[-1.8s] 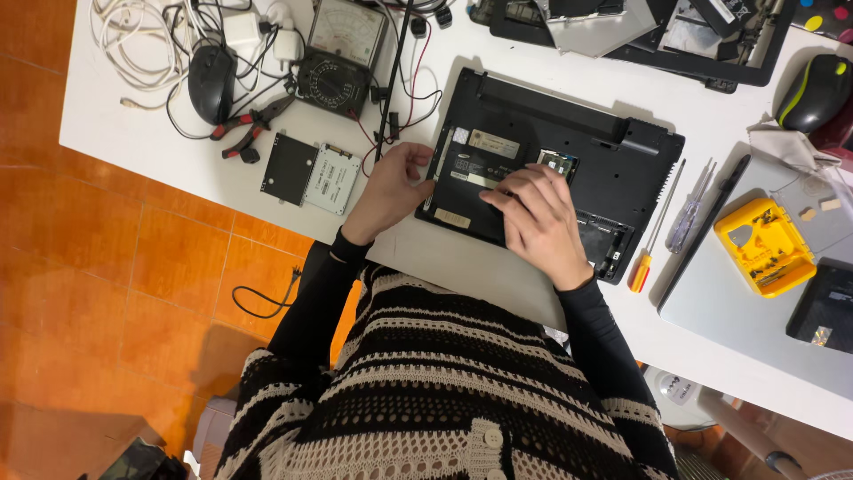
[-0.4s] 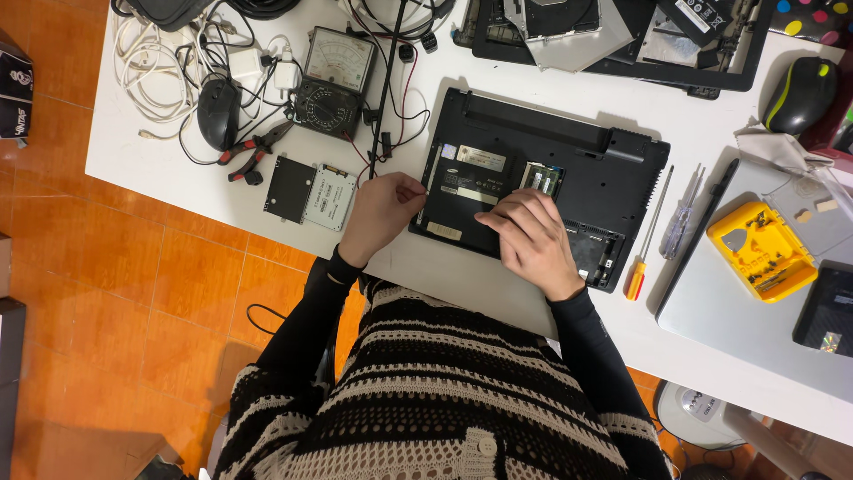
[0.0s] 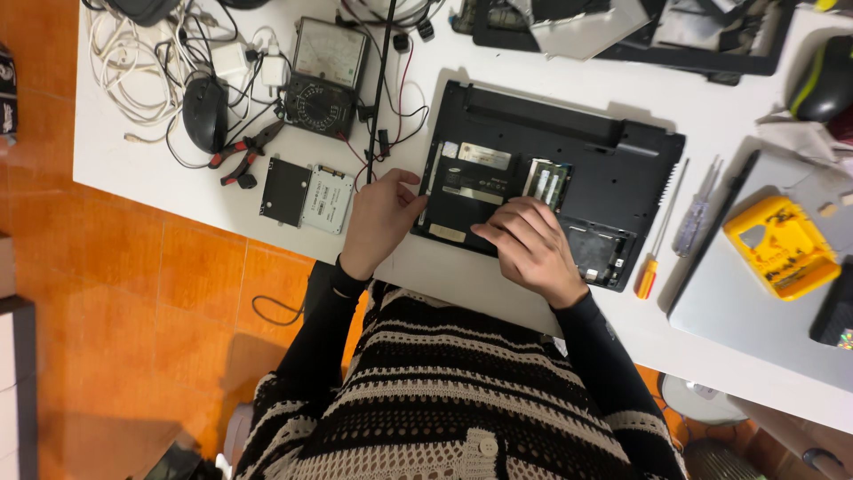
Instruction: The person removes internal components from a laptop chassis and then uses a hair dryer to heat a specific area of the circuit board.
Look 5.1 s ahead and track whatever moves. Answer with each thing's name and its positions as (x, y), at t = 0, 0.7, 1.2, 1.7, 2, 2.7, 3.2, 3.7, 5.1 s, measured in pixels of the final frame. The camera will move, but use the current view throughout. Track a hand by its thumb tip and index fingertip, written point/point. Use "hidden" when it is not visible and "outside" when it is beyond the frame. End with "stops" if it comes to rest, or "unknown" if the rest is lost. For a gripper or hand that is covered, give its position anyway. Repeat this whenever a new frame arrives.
black laptop bottom cover: (560, 155) (562, 166) (569, 176) (576, 184) (574, 186) (580, 183) stops
laptop chassis with motherboard: (546, 183) (549, 189) (548, 190) (555, 194) (552, 195) (556, 190) (558, 189) (558, 194) (556, 197)
left hand: (424, 199)/(415, 182) (427, 200)/(421, 183) (422, 202)/(412, 187) (424, 211)/(424, 205) (443, 255)/(417, 215) (447, 256)/(414, 219) (441, 252)/(420, 213) (443, 238)/(423, 197) (440, 230)/(421, 192)
right hand: (496, 232)/(480, 228) (490, 238)/(473, 232) (490, 247)/(471, 239) (485, 243)/(472, 235) (471, 249)/(470, 231) (466, 251)/(466, 223) (468, 249)/(466, 226) (468, 255)/(467, 231) (466, 262)/(467, 238)

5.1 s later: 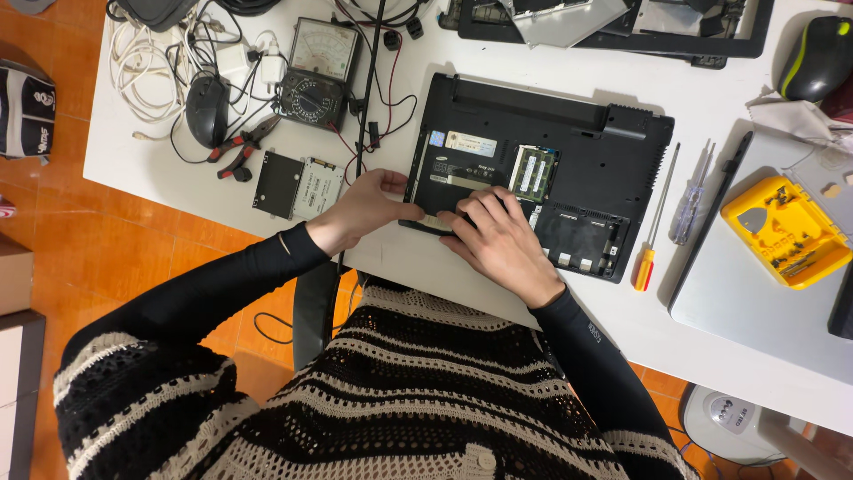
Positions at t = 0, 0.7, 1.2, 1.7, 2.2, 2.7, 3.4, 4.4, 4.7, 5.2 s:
black laptop bottom cover: (560, 160) (559, 150) (584, 150) (582, 143) (579, 142) (578, 136) (589, 117) (582, 111) (572, 112) (564, 117)
laptop chassis with motherboard: (533, 173) (551, 177) (563, 176) (559, 155) (555, 146) (554, 142) (565, 129) (572, 135) stops
clear-handled screwdriver: (690, 203) (690, 203) (690, 203) (714, 189) (503, 225) (389, 138) (431, 32) (429, 71) (432, 76) (445, 68)
left hand: (422, 215)/(407, 183) (439, 239)/(415, 189) (490, 247)/(444, 183) (501, 232)/(440, 167) (495, 276)/(477, 205) (374, 160)/(377, 131) (427, 44)/(433, 28) (408, 66)/(417, 43) (410, 73)/(418, 54) (413, 94)/(422, 57)
right hand: (445, 241)/(445, 215) (578, 215)/(585, 207) (730, 194)/(741, 209) (697, 220)/(709, 226) (498, 239)/(507, 226) (524, 211)/(532, 187) (500, 222)/(507, 179) (522, 218)/(514, 197) (528, 216)/(517, 197) (545, 199)/(534, 190)

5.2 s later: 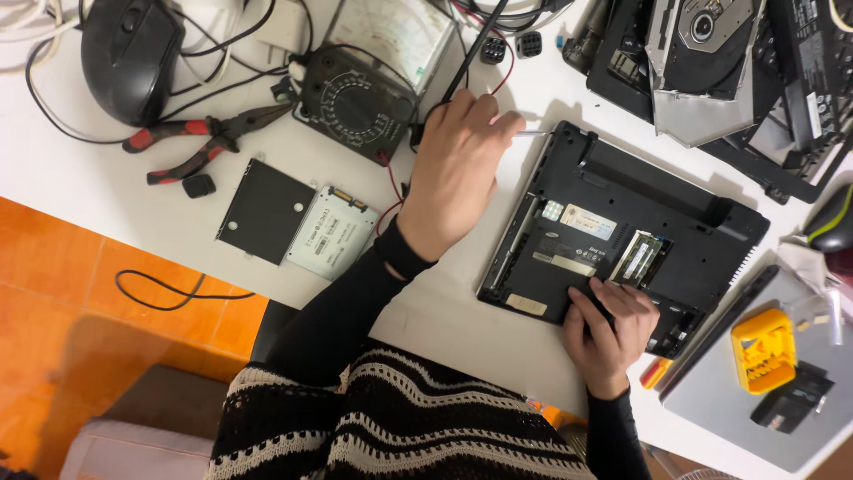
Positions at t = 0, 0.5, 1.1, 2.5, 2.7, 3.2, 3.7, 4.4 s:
black laptop bottom cover: (626, 232) (612, 230) (610, 237) (624, 243) (630, 254) (649, 261) stops
laptop chassis with motherboard: (641, 257) (630, 257) (632, 260) (635, 261) (639, 274) stops
clear-handled screwdriver: (526, 132) (520, 131) (517, 139) (490, 205) (490, 212) (494, 209) (479, 205) (487, 208)
left hand: (483, 157)/(515, 120) (490, 153)/(505, 131) (480, 146)/(501, 122) (460, 218)/(483, 199) (470, 224)/(488, 210) (474, 218)/(489, 208) (458, 205)/(486, 204) (477, 209)/(486, 206)
right hand: (578, 301)/(574, 294) (576, 299)/(571, 292) (575, 302)/(572, 293) (574, 297)/(574, 285) (570, 303)/(570, 291) (567, 308)/(569, 294) (563, 307)/(569, 291) (559, 305)/(565, 288)

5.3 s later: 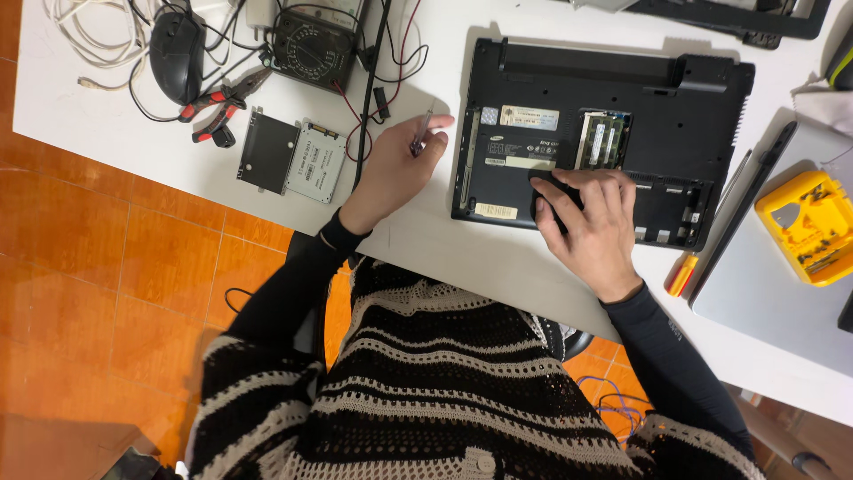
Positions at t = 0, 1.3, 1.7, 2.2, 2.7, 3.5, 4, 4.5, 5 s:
black laptop bottom cover: (600, 133) (596, 139) (591, 140) (593, 137) (595, 138) (576, 141) (563, 132) (565, 135) (553, 130)
laptop chassis with motherboard: (601, 140) (596, 139) (591, 143) (592, 140) (593, 139) (586, 139) (568, 129) (567, 132) (557, 130)
clear-handled screwdriver: (421, 132) (411, 159) (417, 151) (423, 164) (433, 175) (430, 173) (415, 171) (421, 175) (411, 171)
left hand: (440, 140)/(449, 124) (442, 155)/(448, 160) (439, 176)/(443, 170) (442, 190)/(442, 181) (469, 206)/(449, 198) (474, 202)/(444, 195) (463, 197)/(440, 186) (461, 199)/(424, 197) (450, 195)/(413, 173)
right hand: (540, 203)/(538, 183) (535, 207)/(531, 184) (530, 203)/(526, 181) (532, 198)/(528, 179) (532, 200)/(528, 178) (601, 217)/(611, 196) (598, 243)/(688, 210) (603, 238)/(688, 214) (592, 239)/(669, 217)

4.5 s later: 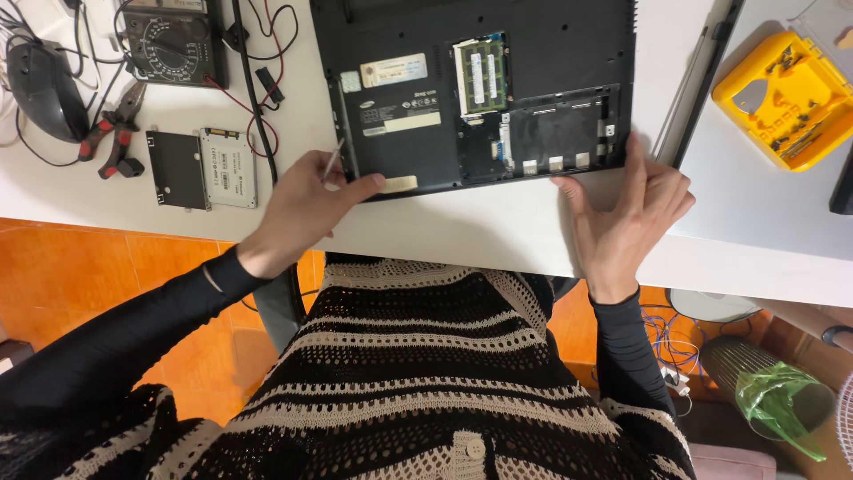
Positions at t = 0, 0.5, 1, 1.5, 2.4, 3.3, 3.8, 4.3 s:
black laptop bottom cover: (480, 80) (466, 77) (471, 75) (495, 69) (494, 71) (495, 61) stops
laptop chassis with motherboard: (481, 76) (470, 75) (471, 72) (497, 65) (498, 61) (495, 51) stops
clear-handled screwdriver: (331, 163) (319, 160) (305, 156) (307, 167) (329, 187) (328, 171) stops
left hand: (378, 180)/(345, 184) (366, 179)/(327, 160) (364, 171)/(333, 167) (363, 187)/(349, 143) (387, 188)/(321, 145) (381, 179)/(336, 147) (377, 177)/(338, 160) (375, 174)/(337, 158)
right hand: (551, 186)/(635, 142) (540, 190)/(617, 148) (537, 184)/(556, 172) (503, 188)/(533, 175) (502, 190)/(536, 178) (387, 191)/(371, 108) (391, 179)/(363, 143) (402, 177)/(374, 154)

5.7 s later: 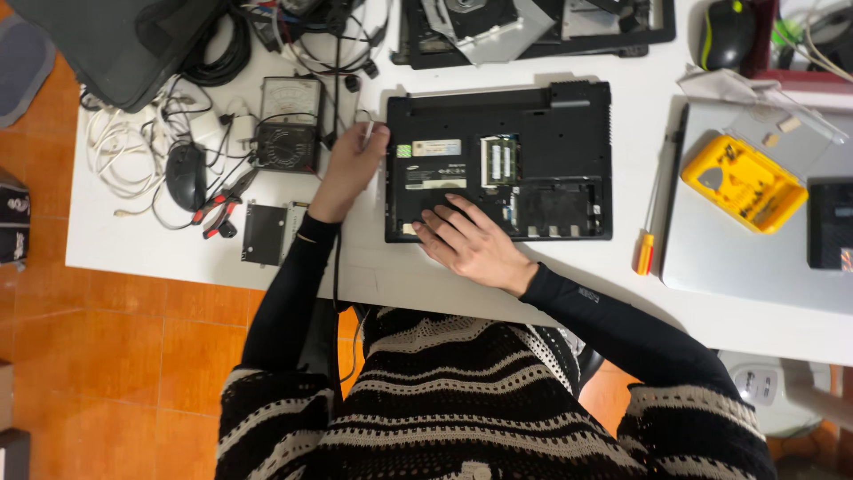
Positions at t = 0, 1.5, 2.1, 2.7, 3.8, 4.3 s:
black laptop bottom cover: (498, 163) (500, 161) (509, 117) (512, 127) (746, 77) (797, 52)
laptop chassis with motherboard: (498, 161) (495, 220) stops
clear-handled screwdriver: (367, 132) (362, 129) (351, 81) hidden (521, 52) (631, 166)
left hand: (382, 130)/(384, 129) (389, 111)/(396, 93) (376, 61)/(393, 45) (362, 70)/(388, 47) (527, 77)/(530, 70) (652, 123)/(639, 93)
right hand: (428, 242)/(416, 222) (625, 123)/(623, 119) (659, 121)/(664, 78) (651, 114)/(628, 100) outside outside

